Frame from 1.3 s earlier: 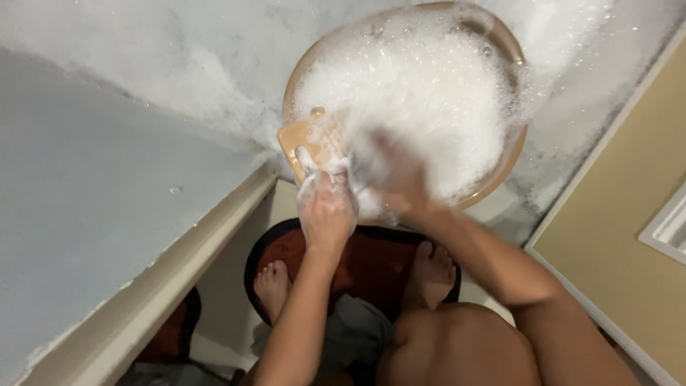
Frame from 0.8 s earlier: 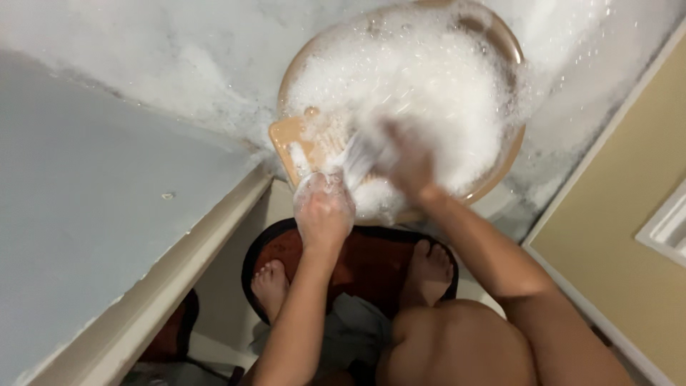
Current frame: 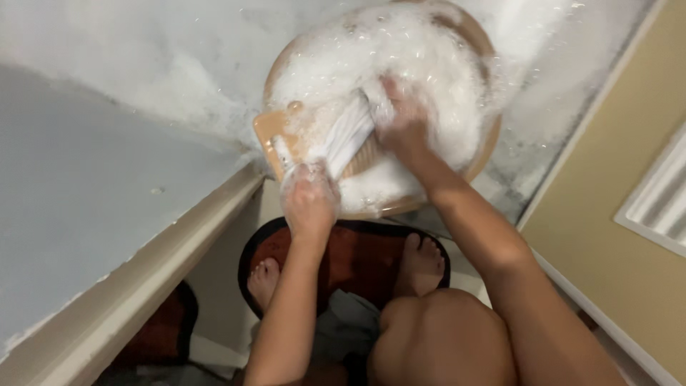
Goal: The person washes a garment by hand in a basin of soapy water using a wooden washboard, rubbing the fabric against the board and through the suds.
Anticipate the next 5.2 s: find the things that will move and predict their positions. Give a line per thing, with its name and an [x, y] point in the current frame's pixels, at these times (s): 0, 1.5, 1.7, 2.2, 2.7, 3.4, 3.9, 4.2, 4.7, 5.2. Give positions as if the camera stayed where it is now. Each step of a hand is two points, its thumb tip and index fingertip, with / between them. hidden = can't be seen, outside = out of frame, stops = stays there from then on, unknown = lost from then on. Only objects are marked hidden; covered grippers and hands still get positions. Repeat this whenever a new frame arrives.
small white sock: [347, 131] [343, 145] [337, 146] [331, 142] [347, 153] [335, 149] [341, 175] [339, 163] [337, 151] [336, 146]
tan wooden washboard: [319, 136] [322, 142] [316, 142] [321, 148] [318, 149] [315, 148] [308, 149] [306, 143] [306, 138] [310, 132]
left hand: [330, 182]/[321, 166] [315, 168]/[306, 158] [313, 164]/[305, 154] [310, 163]/[299, 155] [304, 176]/[300, 164] [320, 172]/[308, 164] [317, 176]/[311, 170] [316, 173]/[312, 172] [316, 169]/[312, 172] [318, 174]/[312, 173]
right hand: [363, 121]/[383, 81] [383, 108]/[389, 80] [360, 128]/[349, 102] [341, 133]/[359, 106] [375, 116]/[372, 112] [388, 127]/[421, 87] [346, 162]/[358, 121] [341, 146]/[358, 109] [339, 147]/[351, 114] [354, 115]/[383, 73]

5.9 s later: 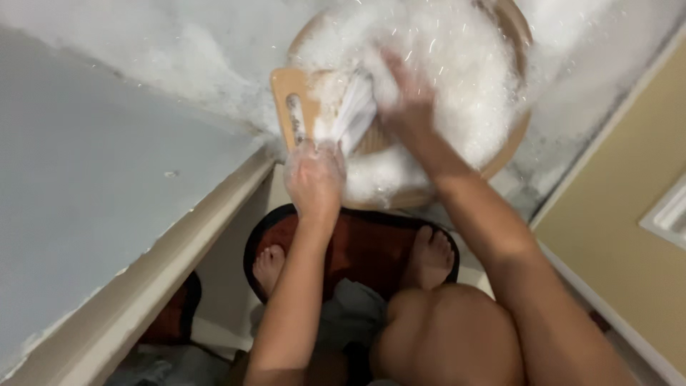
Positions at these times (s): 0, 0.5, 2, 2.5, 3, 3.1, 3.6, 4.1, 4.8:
small white sock: [356, 109] [356, 129] [356, 129] [369, 139] [379, 150] [379, 149] [367, 188] [381, 155] [390, 149]
tan wooden washboard: [329, 113] [327, 112] [339, 124] [337, 150] stops
left hand: [335, 156]/[327, 161] [338, 151]/[329, 155] [336, 156]/[328, 154] [342, 139]/[348, 129] [374, 138]/[373, 119] [365, 142]/[366, 118] [378, 134]/[391, 131] [383, 144]/[397, 133] [385, 166]/[383, 148]
right hand: [365, 103]/[375, 66] [359, 129]/[377, 80] [410, 93]/[417, 52] [390, 124]/[397, 109] [369, 150]/[381, 134] [380, 149]/[391, 135] [352, 196]/[351, 184] [379, 139]/[385, 120] [399, 166]/[396, 153]

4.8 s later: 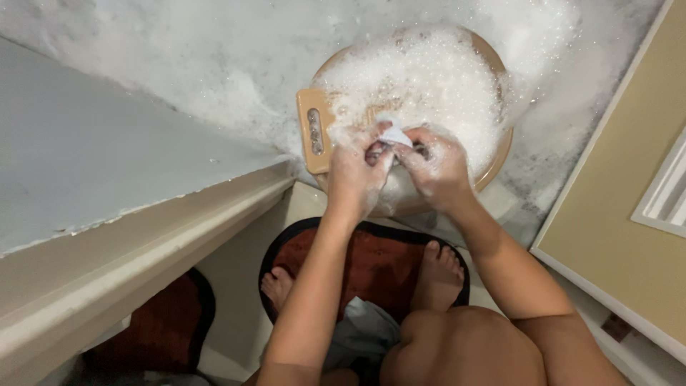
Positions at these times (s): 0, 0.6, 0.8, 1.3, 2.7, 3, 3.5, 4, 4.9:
small white sock: [393, 139] [402, 157] [404, 156] [401, 156] [392, 162] [402, 153] [369, 164] [379, 160] [337, 153]
left hand: [389, 153]/[388, 140] [385, 147]/[397, 139] [405, 169]/[400, 150] [380, 148]/[385, 137] [380, 154]/[400, 151] [390, 160]/[386, 150] [342, 141]/[378, 142] [372, 146]/[389, 146] [331, 151]/[343, 150]
right hand: [401, 152]/[399, 144] [409, 162]/[408, 144] [410, 151]/[409, 147] [407, 167]/[405, 150] [422, 144]/[411, 147] [448, 130]/[432, 137] [371, 157]/[381, 146] [379, 140]/[389, 136] [375, 160]/[359, 147]

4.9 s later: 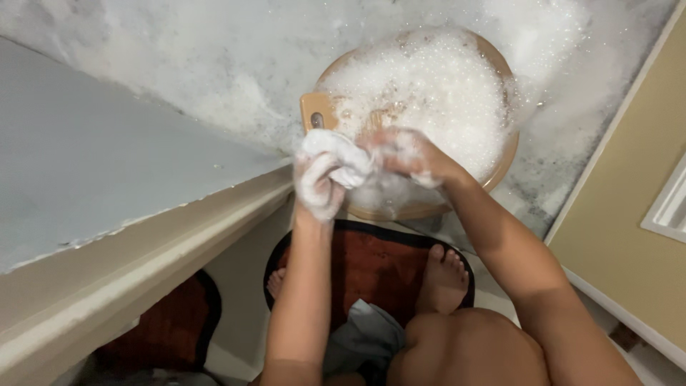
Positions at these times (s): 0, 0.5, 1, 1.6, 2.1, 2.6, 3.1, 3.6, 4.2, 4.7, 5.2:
small white sock: [339, 155] [393, 163] [411, 158] [432, 151] [428, 151] [460, 132] [425, 154] [408, 153] [413, 161] [414, 101] hidden
left hand: [332, 155]/[344, 154] [357, 154]/[343, 136] [410, 190]/[409, 188] [396, 162]/[389, 148] [424, 135]/[427, 128] [445, 167]/[432, 125] [436, 198]/[444, 129] [388, 155]/[389, 156] [415, 128]/[410, 132] [391, 161]/[378, 132] [433, 165]/[439, 149]
right hand: [377, 162]/[362, 149] [427, 145]/[418, 138] [439, 182]/[437, 175] [458, 145]/[448, 135] [422, 141]/[418, 131] [476, 145]/[467, 132] [420, 183]/[394, 152] [392, 161]/[395, 151] [396, 178]/[393, 180] [411, 96]/[435, 73] outside

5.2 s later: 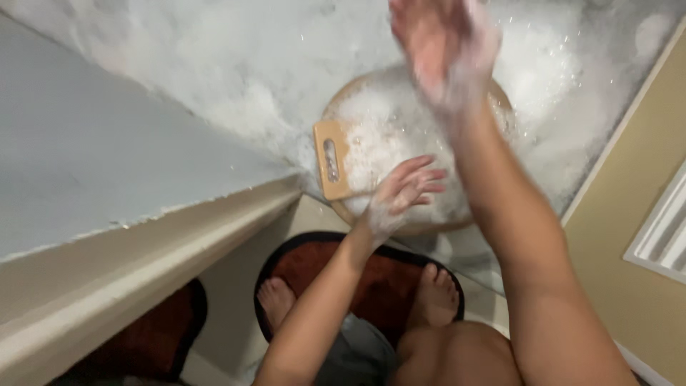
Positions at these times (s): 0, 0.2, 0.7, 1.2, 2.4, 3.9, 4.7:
cream-colored garment: hidden hidden hidden hidden [458, 160] [441, 172] [417, 153]
left hand: [429, 184]/[435, 170] [452, 172]/[456, 161] [420, 205]/[432, 193] [336, 198]/[353, 171] [417, 168]/[411, 165] [393, 132]/[403, 122] [382, 126]/[381, 114]
right hand: [471, 15]/[430, 1] [456, 112]/[421, 97] [428, 170]/[422, 172] [415, 219]/[424, 215] [506, 134]/[490, 149] [478, 209]/[471, 192] [399, 242]/[399, 231]

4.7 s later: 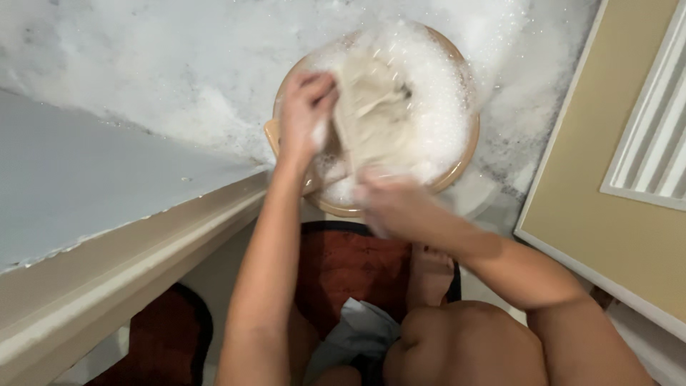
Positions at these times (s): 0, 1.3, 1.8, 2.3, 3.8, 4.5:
tan wooden washboard: [319, 158] [300, 127] [292, 135] [293, 122] [284, 98] [303, 91]
cream-colored garment: [370, 113] [354, 134] [349, 148] [340, 152] [343, 145] [357, 129]
left hand: [330, 92]/[329, 80] [324, 161]/[315, 156] [321, 167]/[317, 162] [317, 163]/[315, 161] [323, 152]/[292, 112] [323, 166]/[316, 131]
right hand: [369, 208]/[366, 197] [355, 132]/[375, 86] [360, 138]/[373, 101] [341, 133]/[348, 96] [338, 110]/[348, 78] [381, 66]/[388, 31]

